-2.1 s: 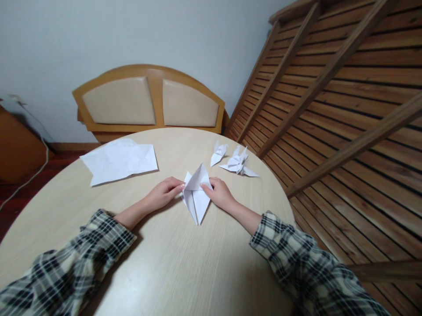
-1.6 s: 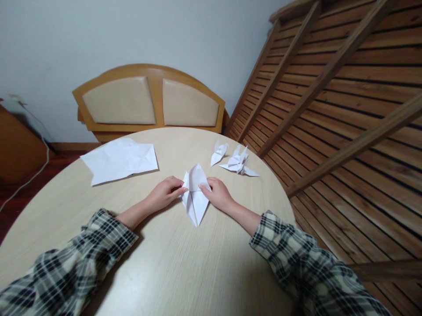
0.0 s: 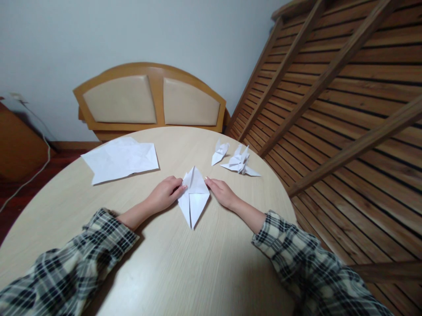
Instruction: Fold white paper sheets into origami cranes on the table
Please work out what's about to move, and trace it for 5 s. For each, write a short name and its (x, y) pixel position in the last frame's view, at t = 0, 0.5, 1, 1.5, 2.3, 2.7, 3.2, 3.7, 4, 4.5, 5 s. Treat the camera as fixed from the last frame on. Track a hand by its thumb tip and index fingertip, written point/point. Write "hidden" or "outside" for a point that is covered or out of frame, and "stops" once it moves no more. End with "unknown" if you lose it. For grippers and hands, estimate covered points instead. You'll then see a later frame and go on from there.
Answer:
right hand: (205, 179)/(204, 191) (206, 191)/(200, 193) (204, 187)/(205, 196) (203, 193)/(203, 195) (203, 191)/(202, 179) (210, 178)/(201, 184) (204, 189)/(200, 191) (201, 192)/(204, 195) (199, 193)/(202, 194) (198, 188)/(205, 196) (197, 194)/(201, 196)

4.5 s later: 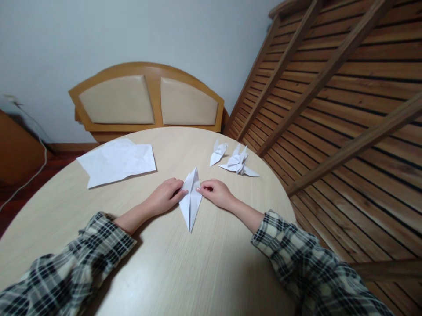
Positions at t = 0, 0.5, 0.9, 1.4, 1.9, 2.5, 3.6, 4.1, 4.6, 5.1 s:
partly folded white origami paper: (191, 199) (191, 204) (191, 205) (191, 207) stops
left hand: (188, 190)/(180, 196) (187, 191)/(178, 200) (186, 193)/(189, 180) (187, 195)/(186, 195) (188, 195)/(189, 193) (187, 196)/(188, 193) (190, 203)/(186, 196) (189, 204)/(187, 196) (185, 204)/(188, 197) (185, 204)/(188, 196)
right hand: (196, 189)/(204, 196) (195, 195)/(200, 197) (197, 191)/(204, 197) (196, 196)/(193, 188) (196, 194)/(190, 189) (192, 196)/(190, 188) (193, 205)/(191, 190) (193, 205)/(191, 189) (198, 202)/(192, 190) (198, 202)/(192, 190)

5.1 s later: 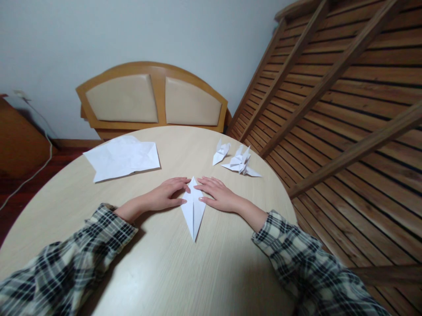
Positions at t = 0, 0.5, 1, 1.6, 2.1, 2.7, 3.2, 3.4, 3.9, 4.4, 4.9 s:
partly folded white origami paper: (193, 206) (191, 202) (191, 197) (194, 190) stops
left hand: (186, 202)/(189, 194) (184, 193)/(188, 193) (186, 208)/(192, 192) (189, 201)/(195, 195) (188, 202)/(189, 199) (187, 202)/(190, 201) (186, 195)/(188, 197) (185, 194)/(187, 193) stops
right hand: (199, 200)/(193, 188) (206, 191)/(198, 189) (202, 199)/(197, 197) (201, 194)/(199, 192) (197, 202)/(197, 193) (198, 198)/(194, 198) (198, 194)/(199, 197) (199, 193)/(199, 195) (200, 193)/(195, 194) (202, 196)/(193, 195) (207, 195)/(197, 199)

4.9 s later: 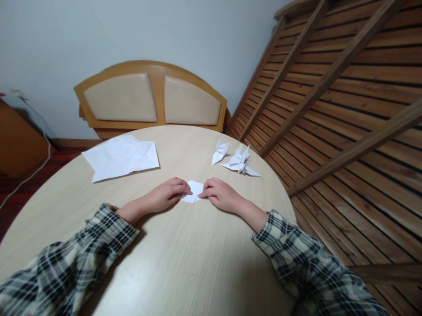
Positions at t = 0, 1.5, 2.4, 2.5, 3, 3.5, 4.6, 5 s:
left hand: (182, 193)/(192, 194) (186, 197)/(193, 195) (187, 199)/(194, 194) (186, 199)/(195, 195) (187, 200)/(197, 198) (192, 205)/(191, 200) (187, 200)/(194, 200) (187, 200)/(194, 200)
right hand: (208, 194)/(198, 198) (210, 192)/(198, 192) (203, 200)/(193, 204) (200, 203)/(196, 202) (198, 206)/(197, 201) (198, 202)/(198, 201) (203, 197)/(197, 200) (204, 198)/(196, 201)

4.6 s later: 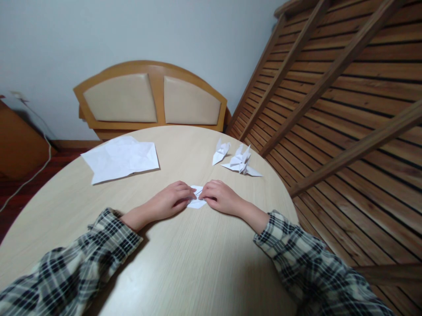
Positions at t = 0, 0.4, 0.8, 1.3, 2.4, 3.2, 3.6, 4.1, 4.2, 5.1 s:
left hand: (188, 201)/(196, 201) (188, 201)/(196, 202) (188, 201)/(195, 202) (188, 201)/(195, 203) (186, 203)/(197, 202) (190, 210)/(196, 200) (190, 208)/(196, 200) (190, 205)/(198, 196) (190, 205)/(198, 196) (187, 199)/(194, 195)
right hand: (205, 198)/(199, 201) (206, 199)/(197, 202) (207, 200)/(200, 205) (211, 197)/(205, 204) (216, 195)/(212, 203) (202, 207)/(196, 197) (202, 204)/(198, 197) (203, 197)/(197, 193) (204, 197)/(197, 193) (203, 205)/(195, 197)

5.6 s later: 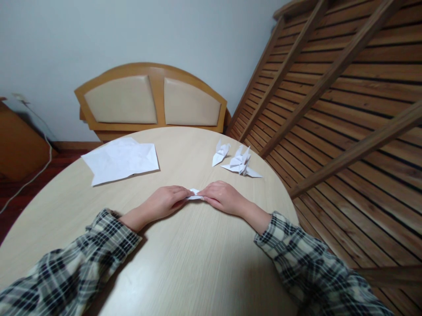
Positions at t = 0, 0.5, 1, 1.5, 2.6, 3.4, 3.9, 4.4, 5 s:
left hand: (187, 201)/(194, 197) (191, 192)/(192, 195) (190, 194)/(183, 203) (187, 191)/(180, 199) (191, 205)/(189, 200) (190, 200)/(186, 200) (187, 196)/(188, 197) stops
right hand: (202, 198)/(196, 196) (206, 198)/(198, 186) (202, 209)/(194, 198) (201, 209)/(196, 201) (203, 204)/(196, 196) (200, 201)/(202, 200) (200, 197)/(205, 197) (202, 195)/(205, 195) (206, 194)/(201, 196)

